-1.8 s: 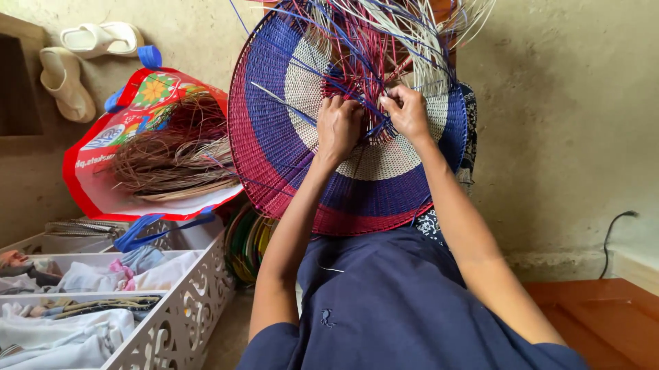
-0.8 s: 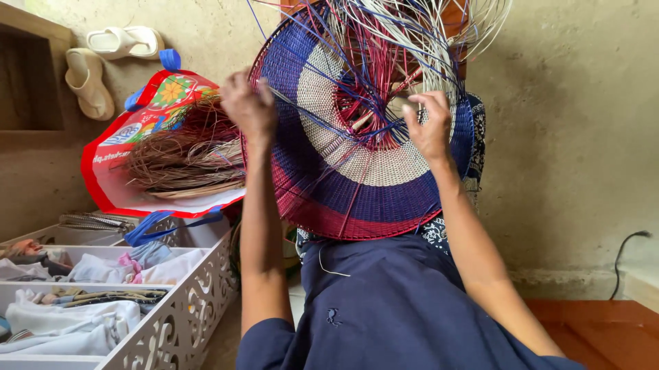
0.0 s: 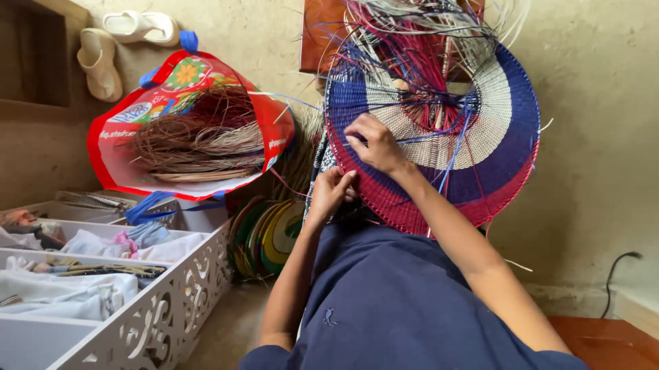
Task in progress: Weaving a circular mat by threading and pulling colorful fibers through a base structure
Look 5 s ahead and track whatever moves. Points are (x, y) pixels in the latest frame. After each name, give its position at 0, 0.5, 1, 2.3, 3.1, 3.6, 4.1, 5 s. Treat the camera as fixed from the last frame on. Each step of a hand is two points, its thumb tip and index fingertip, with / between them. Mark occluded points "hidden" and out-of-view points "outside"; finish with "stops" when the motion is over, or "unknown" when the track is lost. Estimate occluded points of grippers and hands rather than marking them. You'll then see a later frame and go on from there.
left hand: (354, 173)/(352, 179) (317, 118)/(317, 120) (325, 118)/(323, 121) (331, 125)/(319, 115) (327, 125)/(324, 125) (323, 124)/(326, 123) (313, 133)/(317, 135) (322, 135)/(321, 137)
right hand: (348, 136)/(345, 134) (333, 126)/(331, 122) (333, 124)/(329, 118) (329, 117)/(334, 115) (348, 121)/(348, 119) (344, 127)/(347, 124) (338, 128)/(342, 126) (338, 129)/(343, 128)

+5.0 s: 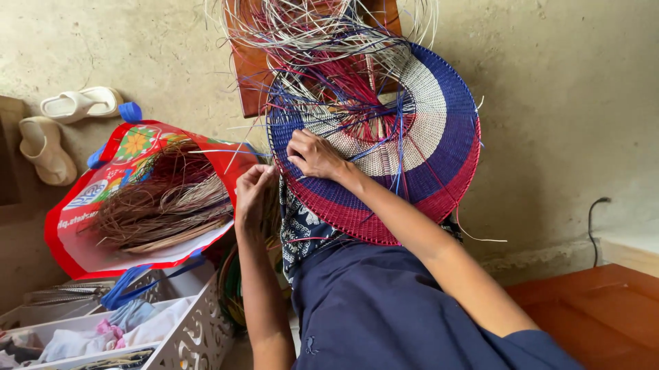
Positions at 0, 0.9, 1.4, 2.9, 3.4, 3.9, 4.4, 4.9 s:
blue fiber strand: (235, 152) (220, 161) (218, 155) (240, 124) (228, 128) (268, 165) (261, 180) (294, 161)
left hand: (274, 170)/(274, 171) (269, 152)/(270, 160) (271, 152)/(271, 159) (269, 160)/(272, 168) (265, 154)/(265, 164) (263, 173)/(268, 175) (251, 192)/(251, 195) (289, 157)/(283, 149)
right hand: (290, 158)/(294, 155) (293, 162)/(295, 158) (292, 162)/(295, 158) (289, 162)/(292, 159) (279, 192)/(289, 181) (277, 191)/(292, 181) (283, 189)/(294, 179) (291, 198)/(297, 180)

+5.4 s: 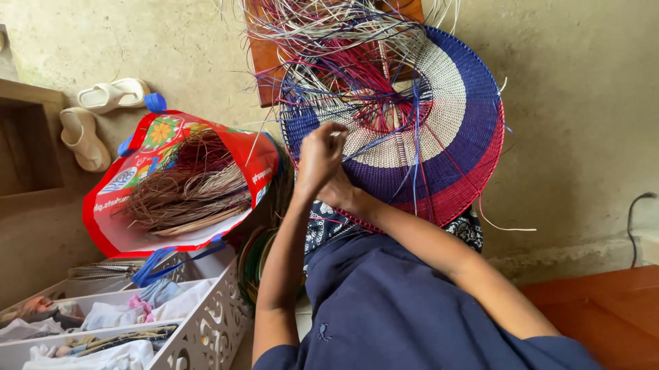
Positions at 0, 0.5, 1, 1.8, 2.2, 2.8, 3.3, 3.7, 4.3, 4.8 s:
round woven mat with red, blue and cream bands: (391, 123) (395, 123) (396, 122) (385, 124) (388, 129) (386, 128) (384, 129) (383, 129) (388, 125) (360, 130)
blue fiber strand: (340, 133) (332, 160) (346, 150) (324, 146) (324, 146) (324, 146) (324, 146) (324, 146) hidden hidden
left hand: (346, 136)/(348, 132) (390, 124)/(388, 104) (426, 100)/(414, 88) (304, 192)/(310, 189) (288, 183)/(280, 175) (346, 162)/(345, 155) (327, 168)/(330, 163) (289, 182)/(292, 180) (313, 189)/(301, 179) (260, 145)/(257, 135)
right hand: (302, 179)/(304, 173) (299, 183)/(305, 170) (301, 178)/(306, 168) (366, 200)/(351, 187) (364, 118)/(363, 115) (350, 152)/(351, 152) (344, 161)/(346, 161) (344, 164)/(346, 165) (382, 104)/(375, 72) (373, 97)/(371, 70)

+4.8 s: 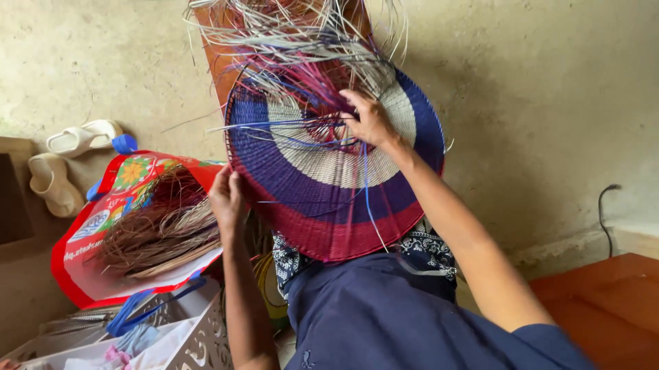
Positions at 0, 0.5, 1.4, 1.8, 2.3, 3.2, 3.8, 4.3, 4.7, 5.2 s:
round woven mat with red, blue and cream bands: (334, 149) (319, 153) (324, 159) (326, 160) (332, 157) (335, 156) (333, 158) (329, 166) stops
left hand: (237, 173)/(233, 163) (235, 186)/(229, 178) (228, 185)/(218, 172) (233, 186)/(222, 172) (242, 184)/(230, 170) (240, 183)/(233, 172) (215, 183)/(191, 174) (334, 151)/(337, 144) (335, 155)/(326, 158) (333, 150)/(325, 145)
right hand: (343, 116)/(338, 91) (323, 142)/(328, 109) (341, 161)/(337, 122) (330, 158)/(327, 159) (268, 182)/(260, 177) (350, 137)/(349, 134) (340, 148)/(341, 138) (349, 179)/(339, 179) (338, 145)/(347, 141) (363, 136)/(366, 125)

